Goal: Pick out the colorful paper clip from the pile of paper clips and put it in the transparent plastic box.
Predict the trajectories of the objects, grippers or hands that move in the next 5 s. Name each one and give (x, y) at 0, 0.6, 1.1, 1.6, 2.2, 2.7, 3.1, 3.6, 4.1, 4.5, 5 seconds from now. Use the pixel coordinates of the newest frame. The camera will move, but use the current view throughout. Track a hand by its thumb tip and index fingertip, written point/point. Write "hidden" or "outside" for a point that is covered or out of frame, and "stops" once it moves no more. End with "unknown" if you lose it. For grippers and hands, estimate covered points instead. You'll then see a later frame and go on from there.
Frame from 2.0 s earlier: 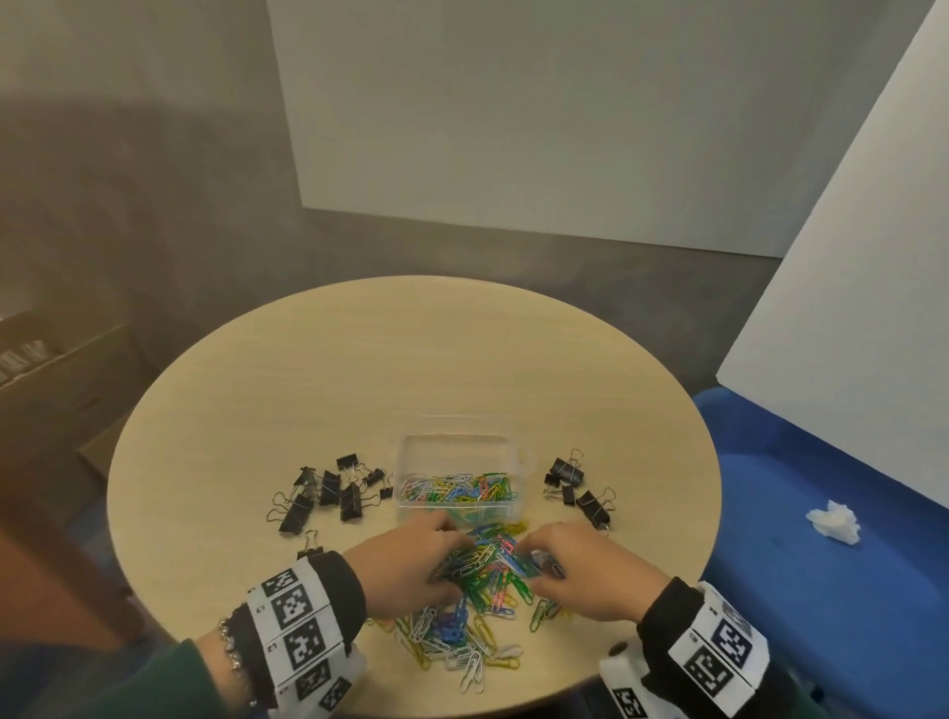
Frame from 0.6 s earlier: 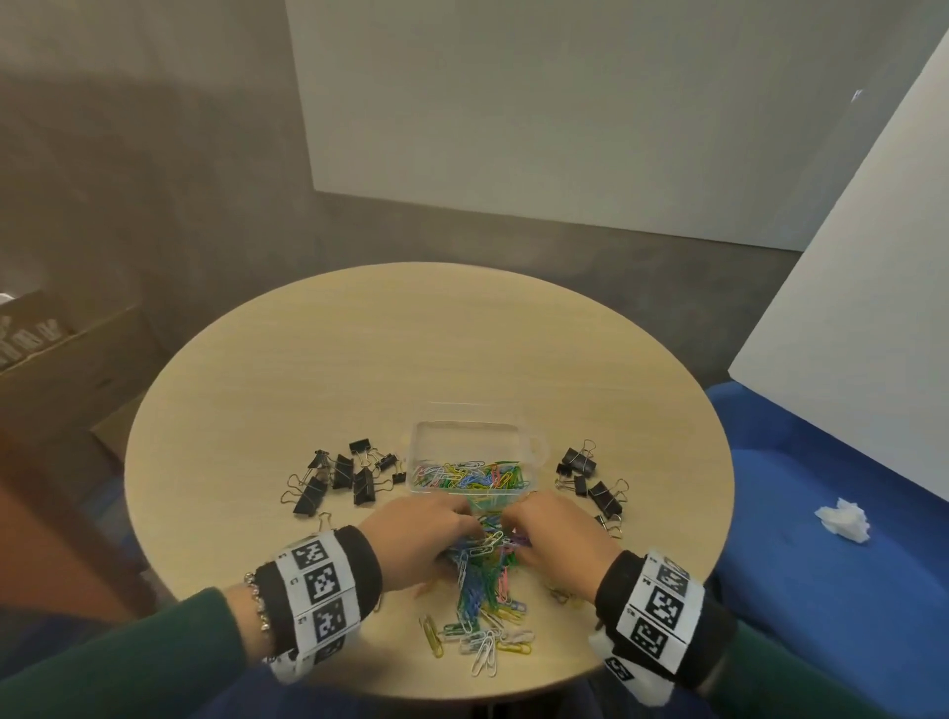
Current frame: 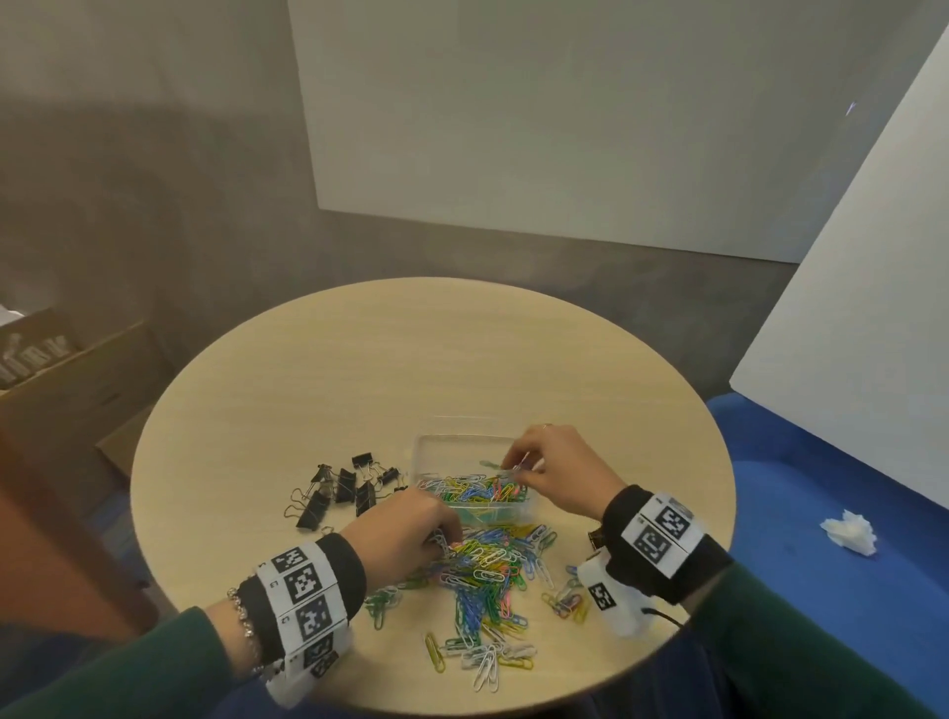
left hand: (443, 540)/(464, 534) (459, 447)/(473, 439) (461, 461)/(476, 468) (477, 525)/(489, 523) (476, 604)/(487, 528) (460, 557)/(466, 538) (457, 540)/(461, 532) (464, 456)/(464, 459) (474, 495)/(485, 482) (478, 497)/(480, 482) (447, 560)/(452, 526)
right hand: (507, 473)/(504, 470) (517, 488)/(508, 482) (505, 527)/(493, 515) (501, 555)/(498, 552) (503, 566)/(495, 549) (513, 491)/(504, 484) (520, 473)/(500, 463) (528, 478)/(513, 470) (538, 529)/(512, 510) (505, 559)/(483, 519) (508, 572)/(486, 543)

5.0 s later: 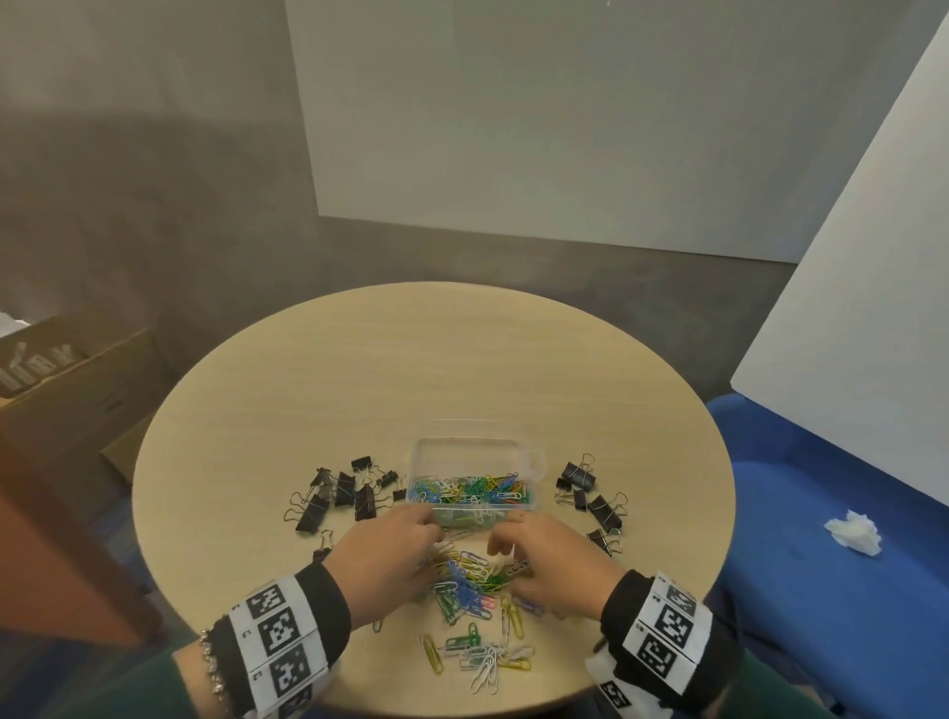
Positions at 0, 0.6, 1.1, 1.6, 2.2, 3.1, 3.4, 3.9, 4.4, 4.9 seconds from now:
pile of colorful paper clips: (472, 581) (482, 584) (481, 592) (472, 589) (477, 583) (477, 571) (471, 573) (471, 573) (473, 582) (473, 603)
left hand: (445, 562)/(451, 528) (465, 600)/(473, 529) (431, 648)/(456, 524) (413, 587)/(440, 533) (472, 636)/(485, 531) (447, 539)/(458, 530) (455, 499)/(465, 494) (467, 485)/(476, 463) (460, 610)/(469, 535) (419, 682)/(441, 534)
right hand: (506, 574)/(484, 544) (520, 538)/(519, 510) (538, 625)/(533, 521) (503, 597)/(493, 545) (472, 610)/(474, 536) (510, 474)/(500, 472) (510, 473)/(503, 458) (508, 516)/(500, 513) (494, 595)/(476, 558) (546, 627)/(540, 536)

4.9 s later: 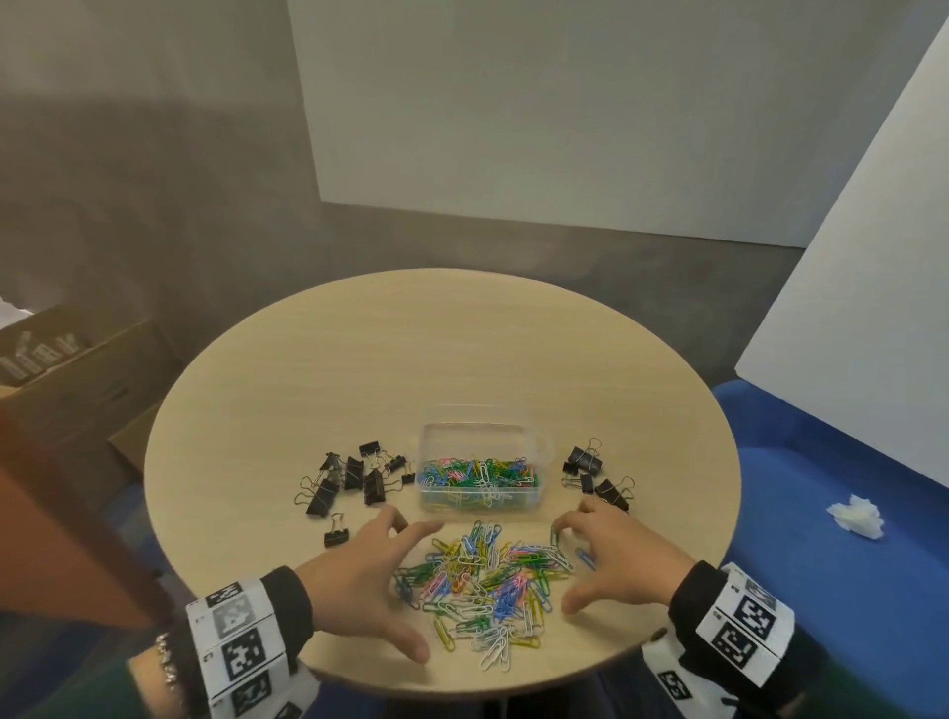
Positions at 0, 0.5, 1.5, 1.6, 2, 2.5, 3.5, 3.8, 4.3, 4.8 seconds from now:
pile of colorful paper clips: (483, 583) (488, 558) (482, 560) (482, 560) (482, 560) (482, 560) (488, 558) stops
left hand: (432, 659)/(450, 516) (477, 563)/(480, 523) (464, 514)/(470, 508) (466, 493)/(472, 488) (460, 455)/(483, 461) (457, 496)/(485, 507) (485, 591)/(489, 518) (475, 546)/(479, 525) (460, 526)/(462, 513) (470, 450)/(468, 441)
right hand: (554, 606)/(547, 518) (503, 544)/(500, 530) (529, 467)/(515, 465) (535, 473)/(524, 473) (518, 508)/(505, 501) (506, 567)/(484, 522) (490, 599)/(482, 522) (504, 546)/(499, 525) (513, 461)/(517, 447) (522, 464)/(513, 453)

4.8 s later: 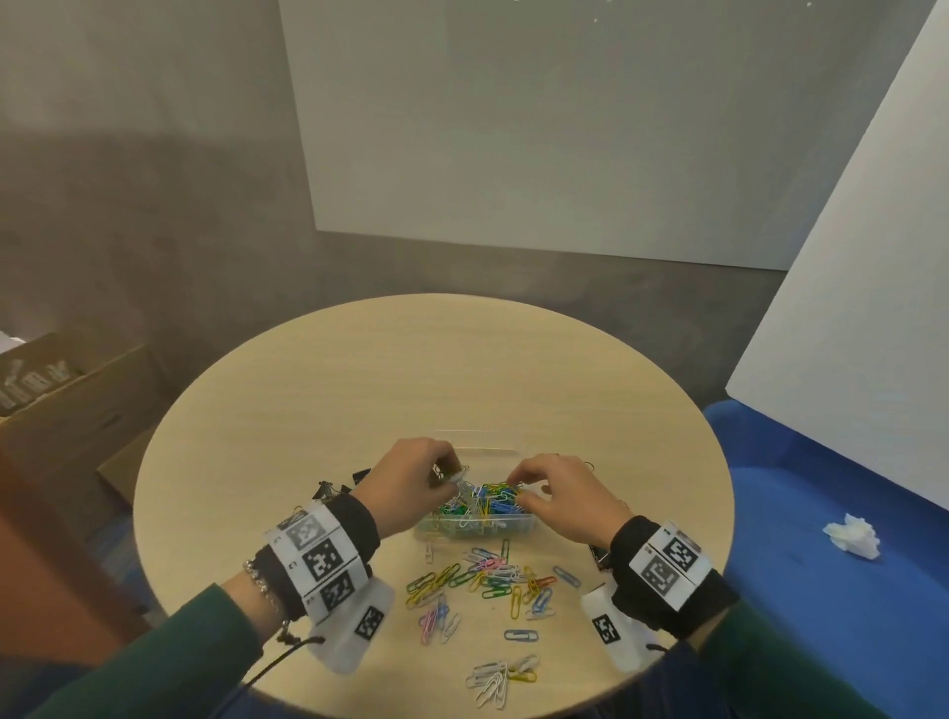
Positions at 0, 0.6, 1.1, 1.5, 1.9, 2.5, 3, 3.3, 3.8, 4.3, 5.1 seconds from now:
pile of colorful paper clips: (483, 584) (483, 584) (483, 584) (483, 584) (483, 584) (483, 584) (483, 592) (491, 608) (501, 611) (489, 589) (488, 584)
left hand: (463, 477)/(461, 468) (481, 529)/(484, 505) (475, 472)/(463, 465) (447, 455)/(452, 458) (446, 457)/(456, 457) (449, 478)/(478, 467) (442, 603)/(472, 559) (437, 622)/(446, 552) (504, 716)/(475, 569) (467, 604)/(436, 555) (464, 633)/(468, 536)
right hand: (515, 490)/(506, 479) (501, 526)/(496, 511) (500, 499)/(493, 479) (509, 526)/(499, 500) (507, 531)/(498, 499) (546, 516)/(527, 493) (501, 614)/(482, 556) (552, 586)/(539, 531) (513, 684)/(511, 546) (530, 634)/(530, 524) (524, 672)/(523, 544)

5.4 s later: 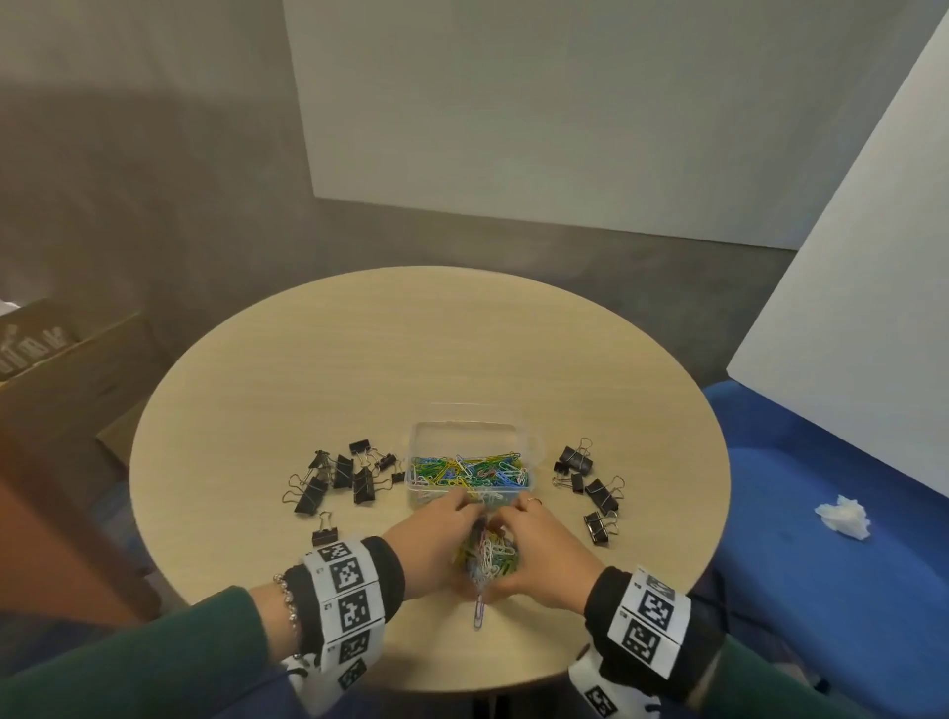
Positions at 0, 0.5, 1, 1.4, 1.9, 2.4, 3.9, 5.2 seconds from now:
pile of colorful paper clips: (488, 554) (486, 560) (484, 562) (484, 562) (483, 561) (482, 553) (484, 551) (467, 563)
left hand: (480, 587)/(494, 500) (449, 528)/(472, 527) (444, 523)/(464, 529) (462, 446)/(474, 435) (465, 601)/(470, 505) (467, 546)/(471, 527) (465, 531)/(468, 529) (460, 478)/(452, 478)
right hand: (473, 596)/(485, 518) (497, 538)/(494, 530) (501, 459)/(492, 444) (495, 513)/(481, 508) (497, 596)/(490, 510) (498, 549)/(494, 542) (522, 556)/(518, 552) (490, 473)/(477, 467)

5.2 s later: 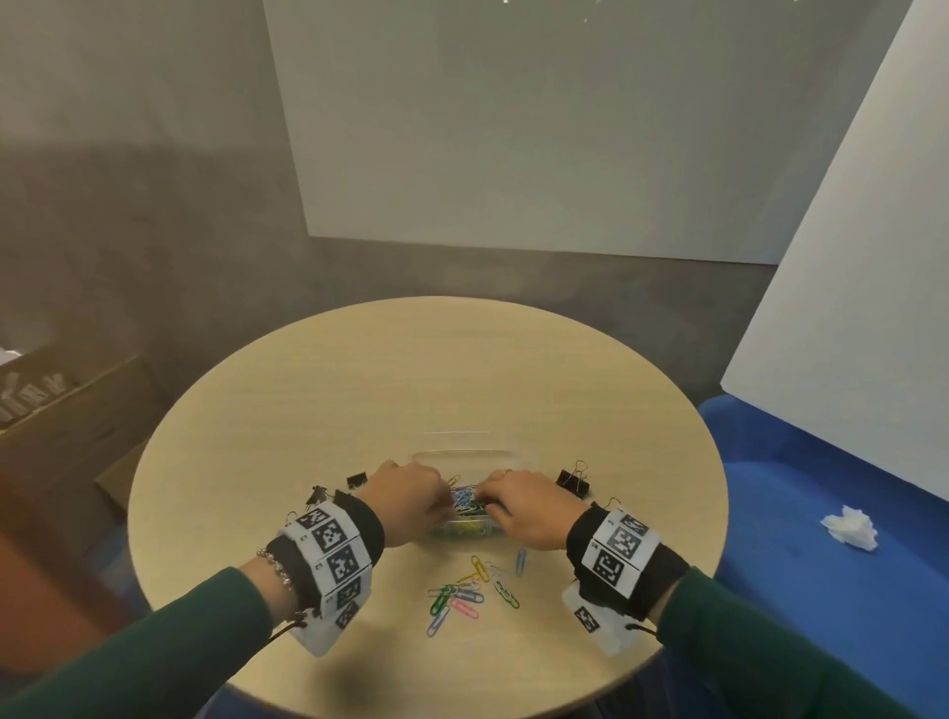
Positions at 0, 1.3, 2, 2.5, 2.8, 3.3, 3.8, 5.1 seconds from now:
blue paper clip: hidden hidden hidden (521, 589) (516, 590) (522, 484) hidden hidden
left hand: (456, 508)/(450, 508) (476, 608)/(478, 568) (470, 593)/(470, 576) (468, 592)/(472, 574) (469, 584)/(476, 576) (466, 586)/(474, 580) (460, 585)/(465, 573) (455, 485)/(453, 472)
right hand: (486, 502)/(474, 496) (502, 587)/(491, 570) (506, 571)/(499, 567) (499, 511)/(491, 493) (516, 592)/(517, 581) (510, 495)/(504, 487) (482, 610)/(485, 591) (476, 624)/(471, 611)

